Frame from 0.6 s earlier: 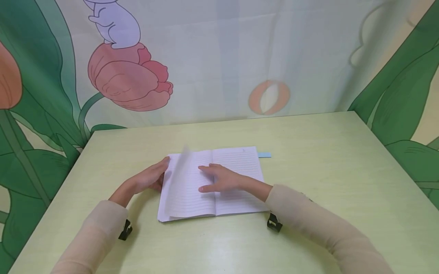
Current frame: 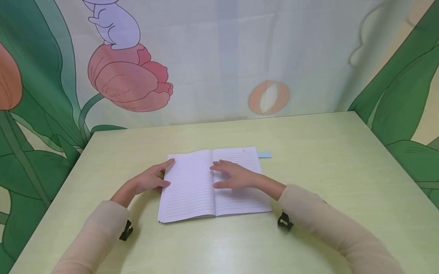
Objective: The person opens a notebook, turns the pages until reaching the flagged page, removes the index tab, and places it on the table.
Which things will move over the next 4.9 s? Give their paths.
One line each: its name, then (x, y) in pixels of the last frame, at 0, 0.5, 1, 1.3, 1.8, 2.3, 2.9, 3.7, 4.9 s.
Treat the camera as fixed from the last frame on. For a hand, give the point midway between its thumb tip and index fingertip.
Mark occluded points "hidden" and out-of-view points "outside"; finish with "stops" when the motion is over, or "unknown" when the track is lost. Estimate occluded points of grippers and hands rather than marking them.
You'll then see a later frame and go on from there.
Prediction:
right hand: (214, 174) (242, 157) (247, 158) (247, 159) (242, 163) (220, 163) (207, 187) (232, 167) unknown

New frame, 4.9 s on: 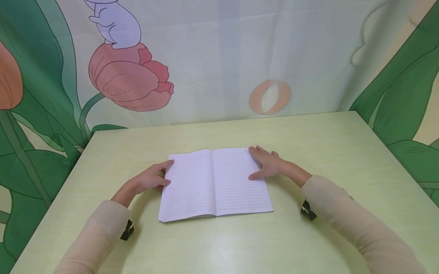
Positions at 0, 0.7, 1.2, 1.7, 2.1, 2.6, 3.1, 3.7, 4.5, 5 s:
left hand: (176, 168) (176, 169) (176, 169) (176, 168) (177, 165) (174, 157) (176, 166) stops

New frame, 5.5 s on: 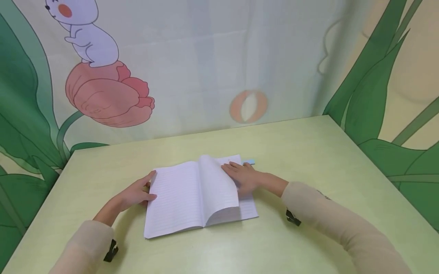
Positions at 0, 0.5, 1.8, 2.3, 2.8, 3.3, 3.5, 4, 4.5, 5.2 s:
right hand: (225, 177) (210, 181) (228, 174) unknown

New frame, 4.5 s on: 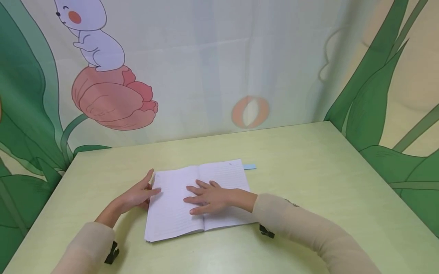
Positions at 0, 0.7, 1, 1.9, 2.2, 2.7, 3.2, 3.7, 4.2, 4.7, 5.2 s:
left hand: (163, 175) (165, 184) (165, 184) (165, 185) (165, 184) (163, 173) (160, 169) (166, 183) stops
right hand: (190, 200) (230, 177) unknown

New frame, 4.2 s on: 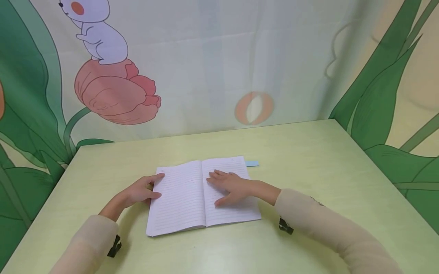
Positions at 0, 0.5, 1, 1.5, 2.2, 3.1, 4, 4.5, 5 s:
left hand: (168, 181) (168, 181) (168, 181) (168, 181) (168, 181) (165, 167) (168, 177) stops
right hand: (212, 186) (235, 168) unknown

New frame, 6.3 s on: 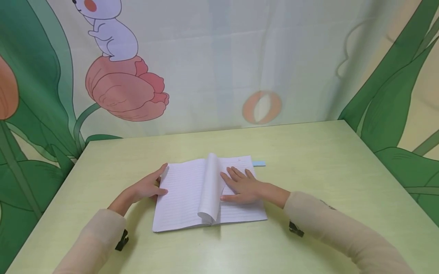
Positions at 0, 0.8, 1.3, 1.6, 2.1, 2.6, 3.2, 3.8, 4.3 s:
left hand: (173, 174) (172, 168) (172, 173) (172, 173) (172, 173) (172, 173) (172, 173) (171, 166) (170, 164)
right hand: (221, 181) (202, 196) unknown

